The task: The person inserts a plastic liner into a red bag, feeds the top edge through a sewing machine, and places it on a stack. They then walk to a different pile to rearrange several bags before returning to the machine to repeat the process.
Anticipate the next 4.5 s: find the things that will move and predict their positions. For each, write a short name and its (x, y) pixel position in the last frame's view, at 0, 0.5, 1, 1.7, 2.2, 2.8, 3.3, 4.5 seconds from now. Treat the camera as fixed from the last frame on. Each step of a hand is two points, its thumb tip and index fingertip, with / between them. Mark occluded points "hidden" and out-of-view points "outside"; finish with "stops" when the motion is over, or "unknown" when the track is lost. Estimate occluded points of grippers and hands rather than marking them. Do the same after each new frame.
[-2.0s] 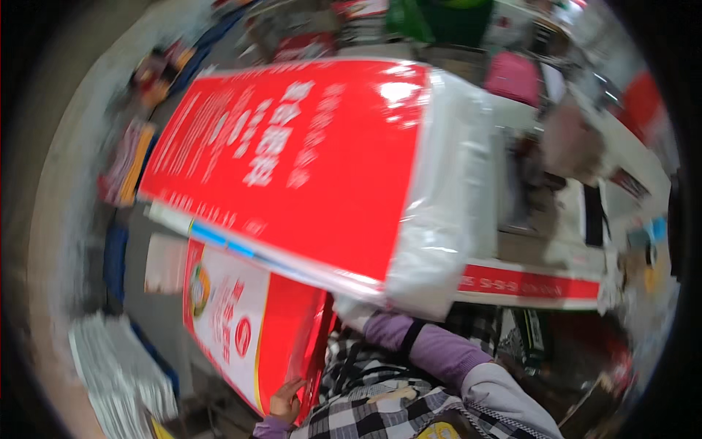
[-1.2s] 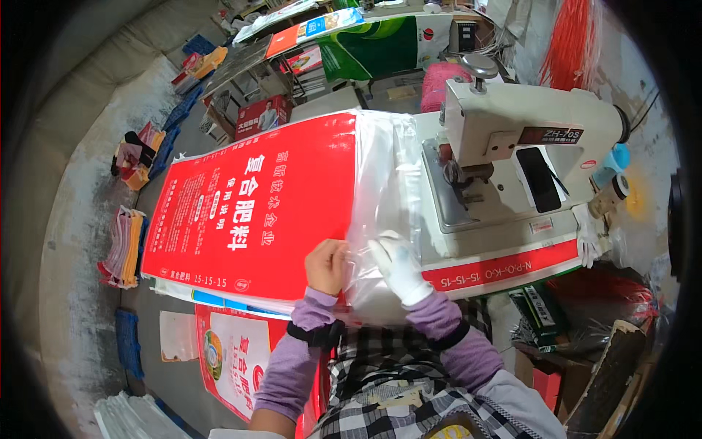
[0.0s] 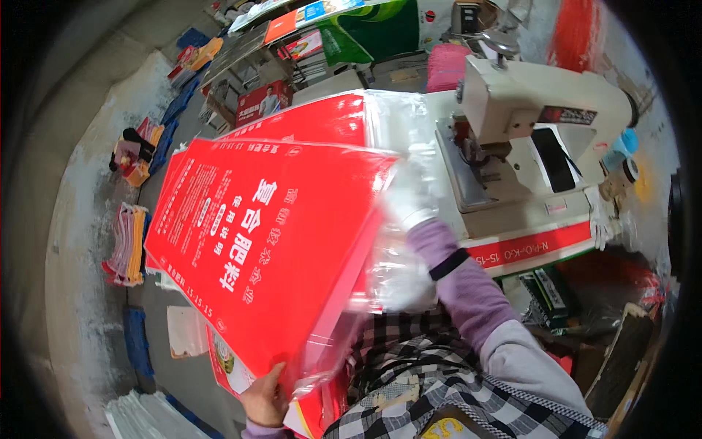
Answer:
red fertilizer bag with plastic liner: (258, 236) (257, 239) (255, 241) (257, 249) (268, 247) (358, 251) (345, 136) (353, 174)
left hand: (278, 387)/(280, 370) (246, 367)/(247, 375) (248, 375)/(243, 381) (260, 384)/(257, 381) (199, 143)/(204, 131) (421, 159)/(435, 159) (322, 195)/(324, 184) (452, 284)/(443, 277)
right hand: (371, 213)/(379, 206) (297, 362)/(284, 362) (361, 230)/(361, 216) (402, 187)/(401, 183) (403, 285)/(390, 263) (495, 334)/(491, 324) (456, 214)/(456, 198) (468, 216)/(469, 183)

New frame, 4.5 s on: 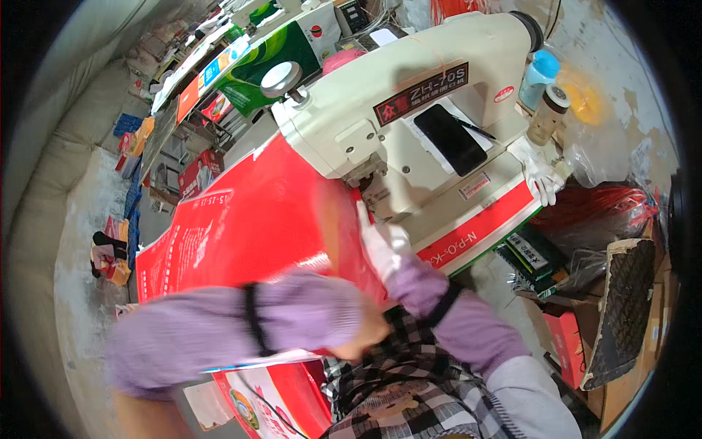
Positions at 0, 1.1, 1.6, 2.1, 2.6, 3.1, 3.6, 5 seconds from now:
red fertilizer bag with plastic liner: (274, 230) (281, 270) (275, 241) (237, 300) (211, 256) (201, 297) (175, 349) (201, 409)
left hand: (363, 324)/(353, 319) (394, 403)/(400, 392) (182, 208)/(181, 204) (175, 435)/(170, 416) (236, 354)/(236, 351) (221, 382)/(223, 375) (302, 423)/(311, 427) (332, 432)/(318, 425)
right hand: (383, 236)/(371, 203) (361, 229)/(356, 196) (391, 305)/(376, 285) (365, 334)/(367, 325) (331, 286)/(325, 270) (315, 368)/(311, 364) (313, 283)/(309, 268) (309, 345)/(290, 344)

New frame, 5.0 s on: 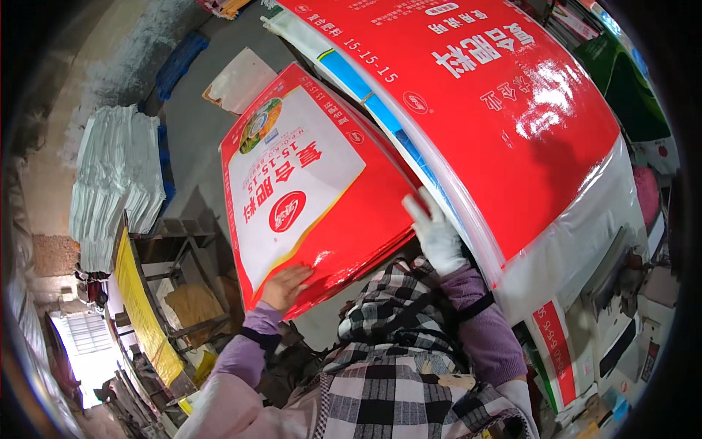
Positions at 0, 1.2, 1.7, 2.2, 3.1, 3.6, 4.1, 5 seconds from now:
red fertilizer bag with plastic liner: (307, 192) (309, 187) (403, 242) stops
red fertilizer bag with plastic liner: (483, 77) (483, 77) (483, 77) (521, 81) (532, 78) (530, 93) (523, 123) (428, 59)
left hand: (303, 286)/(305, 266) (254, 290)/(239, 285) (276, 275)/(274, 261) (548, 231)/(546, 229) (512, 196)/(506, 183) (468, 228)/(473, 217) (336, 246)/(342, 248) outside
right hand: (422, 224)/(417, 199) (425, 196)/(431, 186) (418, 230)/(418, 229) (554, 305)/(558, 298) (521, 225)/(530, 220) (492, 248)/(486, 239) (609, 229)/(609, 226) (492, 301)/(500, 279)

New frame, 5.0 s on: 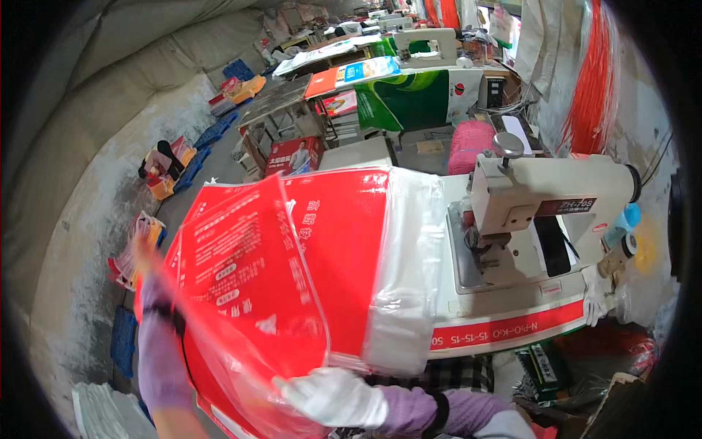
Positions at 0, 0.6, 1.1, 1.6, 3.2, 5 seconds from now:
red fertilizer bag with plastic liner: (247, 291) (416, 308) (409, 235) (357, 256) (385, 248) (375, 257)
left hand: (153, 238)/(160, 230) (450, 230)/(463, 233) (452, 313)/(458, 304) (423, 364)/(414, 374) (448, 377)/(447, 357) (463, 316)/(472, 296)
right hand: (321, 381)/(310, 370) (497, 402)/(496, 389) (477, 354)/(481, 332) (417, 339)/(421, 324) (471, 314)/(491, 283) (417, 391)/(414, 384)

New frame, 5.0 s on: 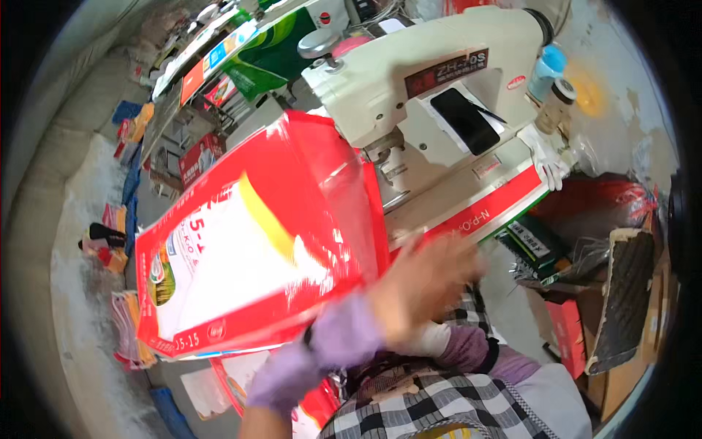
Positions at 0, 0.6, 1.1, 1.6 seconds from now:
red fertilizer bag with plastic liner: (258, 241) (280, 267) (258, 224) (221, 269)
left hand: (380, 253)/(382, 227) (407, 285)/(411, 260) (229, 342)/(223, 322) (227, 377)/(237, 367)
right hand: (377, 345)/(372, 339) (422, 321)/(433, 322) (393, 302)/(400, 295) (312, 317)/(313, 313)

